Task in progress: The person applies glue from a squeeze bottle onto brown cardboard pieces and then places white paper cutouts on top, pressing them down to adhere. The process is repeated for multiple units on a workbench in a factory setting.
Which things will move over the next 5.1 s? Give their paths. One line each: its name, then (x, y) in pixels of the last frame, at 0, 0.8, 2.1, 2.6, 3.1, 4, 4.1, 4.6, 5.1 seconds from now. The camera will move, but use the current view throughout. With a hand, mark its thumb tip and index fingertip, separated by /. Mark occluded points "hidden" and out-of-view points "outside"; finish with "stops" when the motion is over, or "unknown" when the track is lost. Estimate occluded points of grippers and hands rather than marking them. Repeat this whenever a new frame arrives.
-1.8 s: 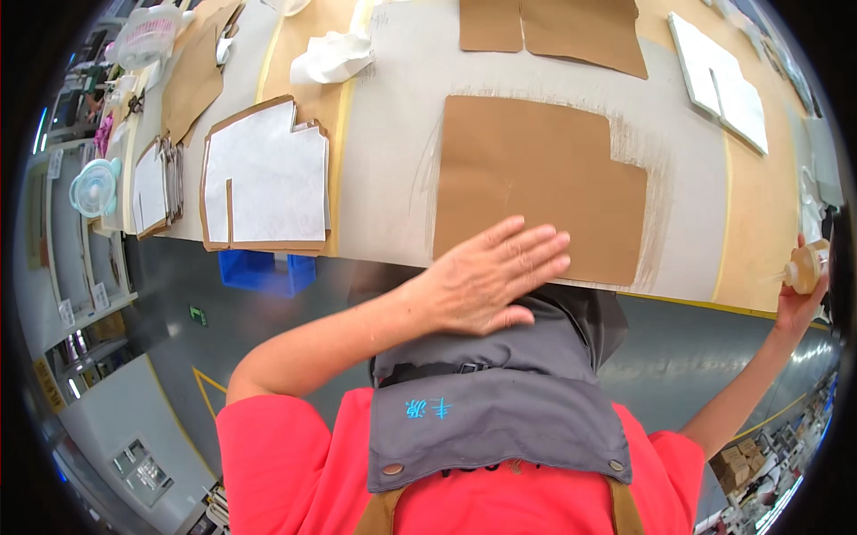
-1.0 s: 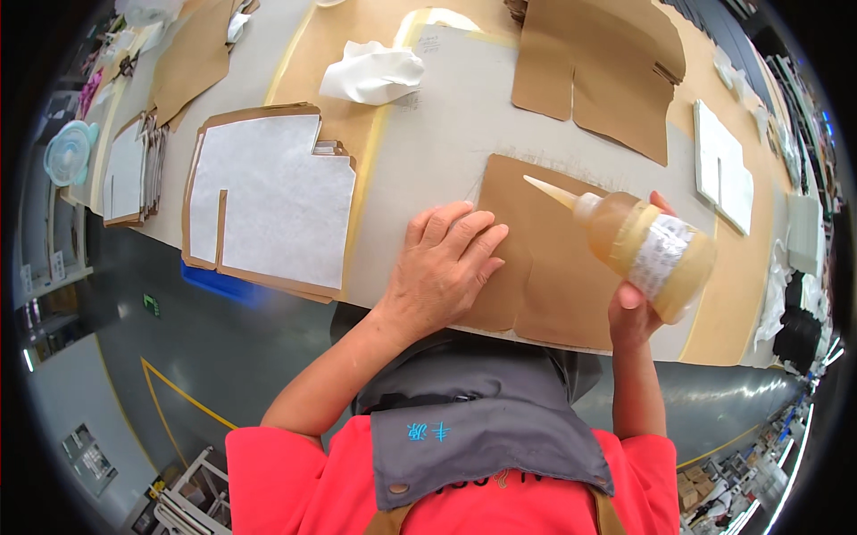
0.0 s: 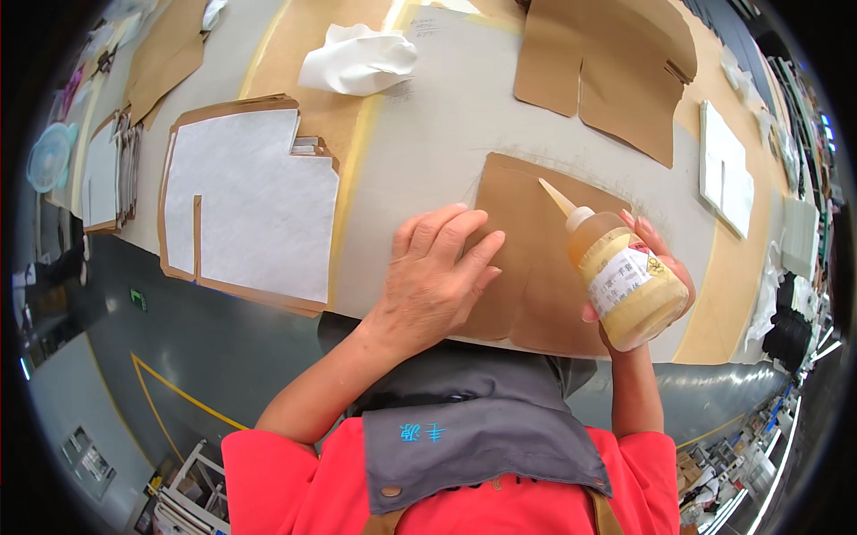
glue squeeze bottle with amber glue: (620, 274) (681, 298) (691, 339) (675, 372) (659, 401) (615, 377) (614, 366) (627, 327) (635, 330)
left hand: (483, 272)/(497, 238) (508, 312)/(527, 287) (519, 338)/(539, 317) (524, 356)/(539, 338) (518, 369)/(536, 353) unknown
right hand: (559, 323)/(644, 248) (651, 320)/(708, 282) (682, 361)/(715, 325) unknown

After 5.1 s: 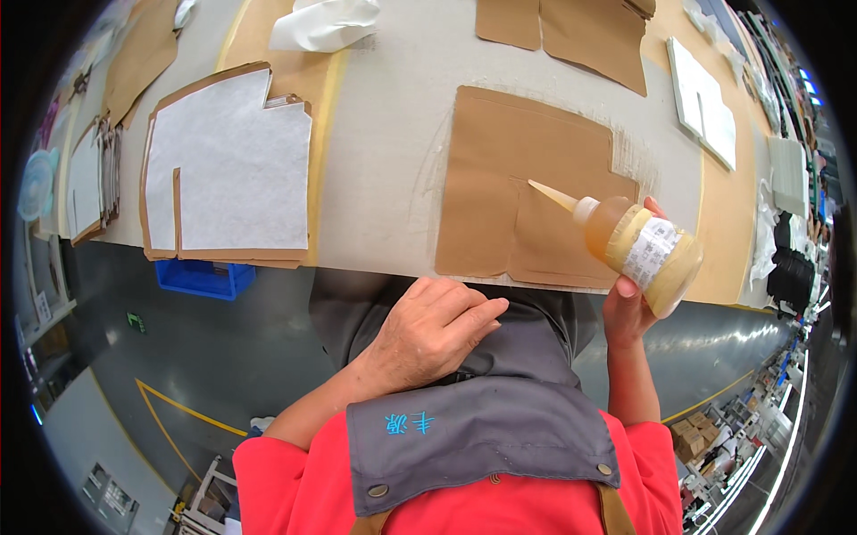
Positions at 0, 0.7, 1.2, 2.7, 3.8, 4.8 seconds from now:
glue squeeze bottle with amber glue: (639, 249) (635, 288) (686, 276) (592, 266) (608, 122) (586, 250)
left hand: (486, 324)/(502, 303) (491, 331)/(507, 314) (493, 331)/(508, 313) (492, 337)/(505, 319) (497, 326)/(502, 304) (493, 342)/(503, 322)
right hand: (619, 285)/(665, 210) (629, 329)/(652, 247) (714, 310)/(690, 249) (598, 309)/(612, 219) (637, 132)/(609, 102) (587, 307)/(598, 195)

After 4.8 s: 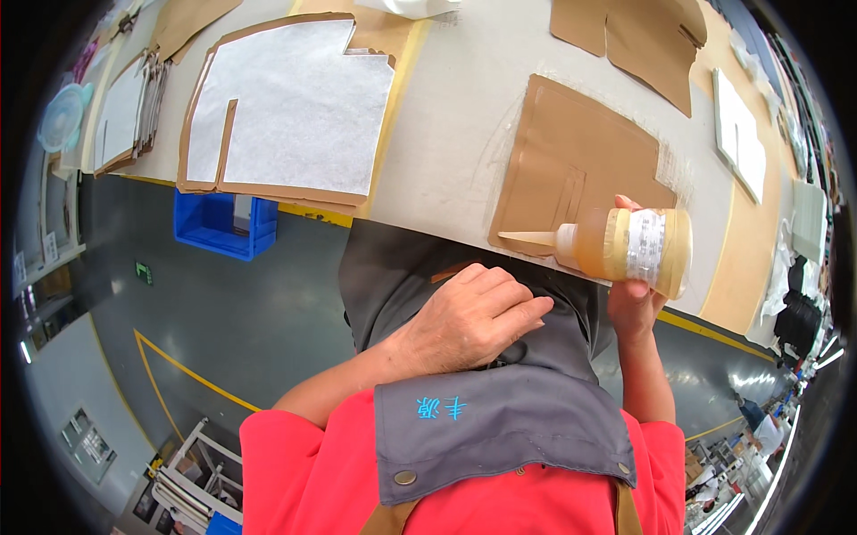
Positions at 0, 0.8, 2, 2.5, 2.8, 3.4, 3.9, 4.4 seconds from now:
glue squeeze bottle with amber glue: (629, 246) (751, 268) stops
white paper cutout with slit: (741, 135) (741, 135) (737, 140) (740, 142) (801, 237) (750, 143) (638, 183) (603, 221)
left hand: (530, 324)/(545, 303) (540, 296)/(562, 280) (706, 104)/(706, 104) (695, 105)/(697, 107) (698, 104)/(708, 106) (734, 66)/(739, 106) (594, 107)/(673, 157) (536, 190)/(532, 165)
right hand: (630, 294)/(644, 198) (755, 219)/(767, 221) (720, 97)/(721, 104) (769, 164)/(763, 159) (830, 266)/(828, 252) unknown

